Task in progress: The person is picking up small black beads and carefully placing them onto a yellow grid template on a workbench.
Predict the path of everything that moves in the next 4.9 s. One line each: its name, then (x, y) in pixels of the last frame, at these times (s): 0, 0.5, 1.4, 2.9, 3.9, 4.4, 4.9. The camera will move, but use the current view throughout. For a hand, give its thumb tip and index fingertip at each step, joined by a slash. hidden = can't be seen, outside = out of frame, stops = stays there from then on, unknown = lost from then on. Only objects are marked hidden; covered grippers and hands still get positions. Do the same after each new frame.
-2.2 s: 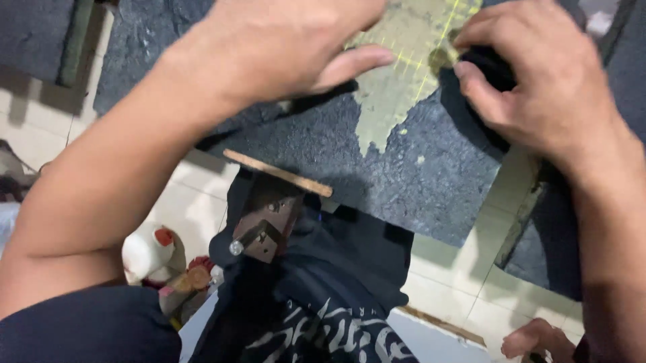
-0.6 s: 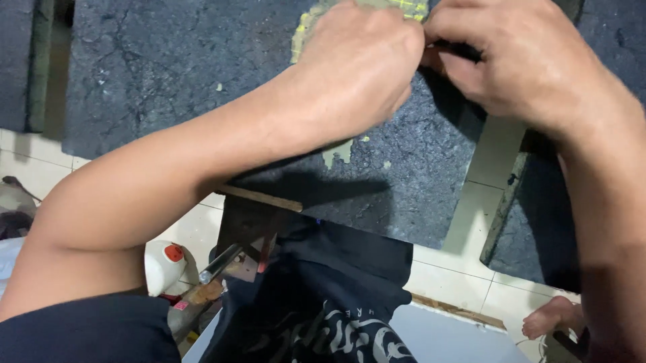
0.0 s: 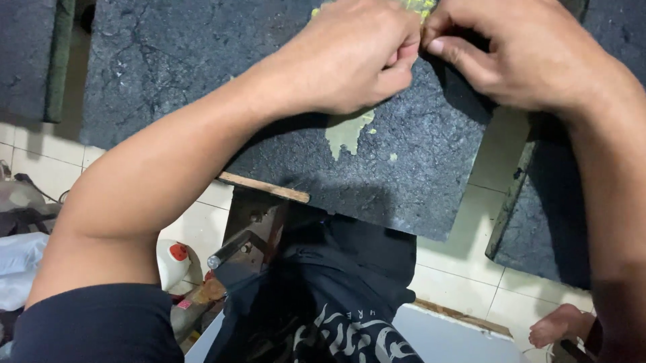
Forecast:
left hand: (398, 60)/(390, 70) (398, 60)/(390, 70) (389, 61)/(394, 66) (414, 69)/(400, 82) (391, 64)/(407, 64) (410, 78)/(407, 73) (420, 74)/(415, 67)
right hand: (441, 46)/(432, 40) (417, 73)/(421, 60) (426, 72)/(426, 72) (451, 35)/(445, 43) (468, 24)/(460, 24) (464, 29)/(458, 32) (466, 25)/(460, 30)

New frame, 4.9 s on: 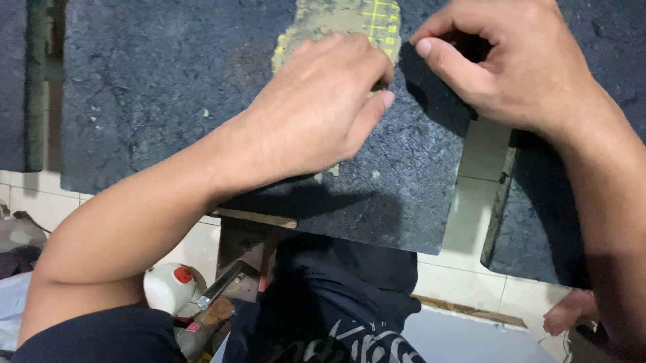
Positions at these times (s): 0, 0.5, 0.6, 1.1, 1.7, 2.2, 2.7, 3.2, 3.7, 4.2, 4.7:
small black lump of peeled coating: hidden hidden hidden hidden hidden (368, 69) (391, 61) (390, 54) (371, 74) (333, 92) (283, 95)
left hand: (385, 94)/(380, 87) (370, 91)/(419, 34) (370, 86)/(415, 24) (374, 97)/(378, 97) (361, 121)/(373, 125) (356, 40)/(354, 78) (366, 25)/(390, 74) (314, 40)/(299, 44) (276, 113)/(293, 82) (316, 103)/(284, 95) (241, 62)/(266, 33)
right hand: (426, 41)/(421, 45) (430, 38)/(430, 40) (431, 41)/(437, 44) (427, 39)/(424, 41) (430, 39)/(428, 41) (412, 56)/(407, 51) (390, 62)/(391, 59) (391, 56)/(392, 61) (371, 81)/(372, 68) (343, 91)/(334, 90) (291, 108)/(290, 100)

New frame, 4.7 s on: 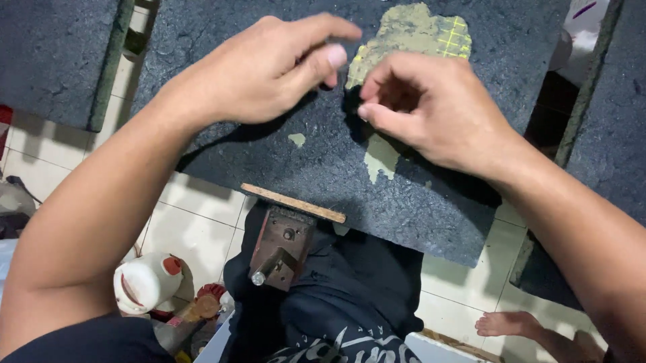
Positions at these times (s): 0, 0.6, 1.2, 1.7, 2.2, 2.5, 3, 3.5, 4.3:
left hand: (343, 62)/(361, 41) (357, 106)/(369, 78) (423, 151)/(447, 66) (444, 226)/(453, 123) (465, 245)/(474, 148) (467, 243)/(474, 153) (456, 227)/(472, 175) (425, 116)/(433, 97) (454, 137)/(452, 89)
right hand: (366, 111)/(368, 103) (409, 98)/(424, 103) (498, 30)/(510, 55) (496, 39)/(507, 56) (479, 83)/(465, 70) (478, 102)/(462, 85) (476, 99)/(462, 83) (480, 103)/(474, 92) (491, 84)/(482, 81)

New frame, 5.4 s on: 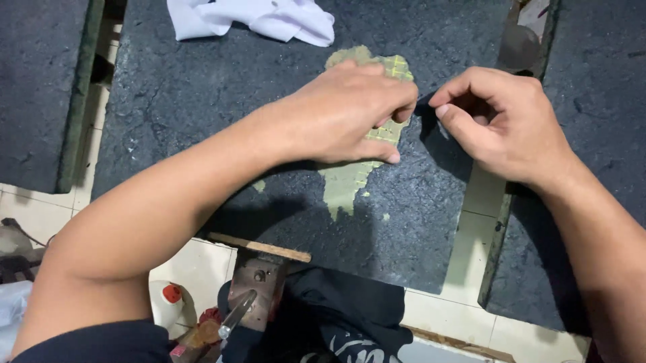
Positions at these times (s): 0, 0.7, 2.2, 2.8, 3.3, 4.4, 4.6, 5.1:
left hand: (396, 167)/(395, 126) (405, 162)/(403, 112) (398, 161)/(437, 77) (373, 146)/(356, 135) (368, 155)/(357, 148) (378, 154)/(365, 155) (377, 151)/(363, 156) (398, 163)/(387, 152)
right hand: (443, 108)/(438, 107) (448, 72)/(444, 71) (471, 77)/(467, 75) (410, 165)/(399, 158) (414, 153)/(414, 153) (415, 152)/(424, 155) (420, 155)/(422, 156) (433, 121)/(429, 117)

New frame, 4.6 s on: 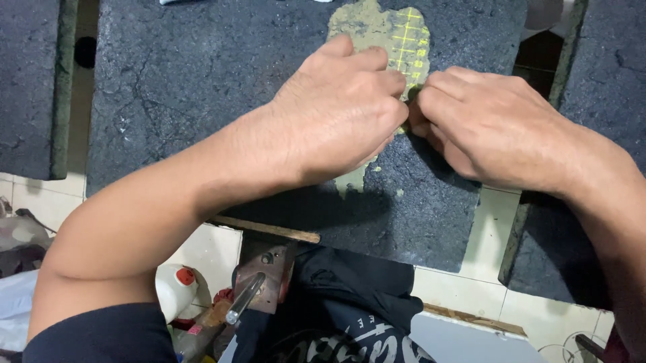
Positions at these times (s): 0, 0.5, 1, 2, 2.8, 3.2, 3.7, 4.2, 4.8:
left hand: (389, 121)/(374, 128) (412, 135)/(399, 122) (406, 120)/(412, 120) (378, 130)/(376, 123) (408, 145)/(403, 134) (409, 134)/(396, 136) (404, 131)/(395, 134) (403, 143)/(403, 126) (385, 128)/(391, 124)
right hand: (436, 124)/(438, 126) (453, 83)/(448, 79) (454, 76)/(446, 74) (421, 140)/(406, 125) (421, 132)/(424, 131) (431, 132)/(423, 130) (416, 143)/(419, 126) (424, 139)/(422, 138) (429, 141)/(414, 119)

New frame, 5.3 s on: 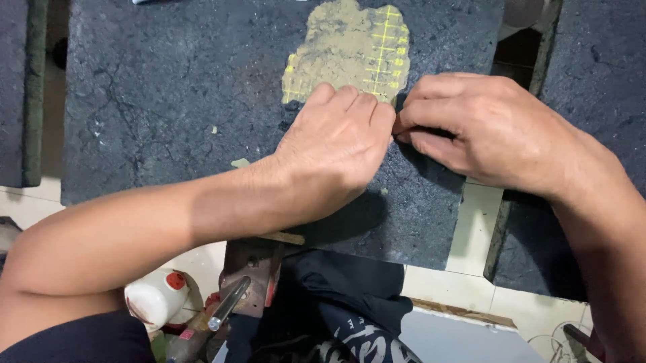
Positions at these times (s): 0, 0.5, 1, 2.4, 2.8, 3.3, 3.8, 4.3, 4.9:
left hand: (368, 130)/(369, 136) (375, 124)/(380, 127) (387, 52)/outside (373, 134)/(376, 134) (371, 118)/(373, 122) (371, 135)/(373, 131) (378, 125)/(374, 137) (356, 125)/(373, 130) (369, 107)/(359, 109)
right hand: (408, 141)/(405, 134) (409, 126)/(408, 123) (450, 49)/(443, 33) (420, 99)/(414, 84) (419, 142)/(409, 117) (415, 137)/(413, 131) (414, 151)/(417, 146) (418, 127)/(406, 117) (386, 149)/(394, 140)

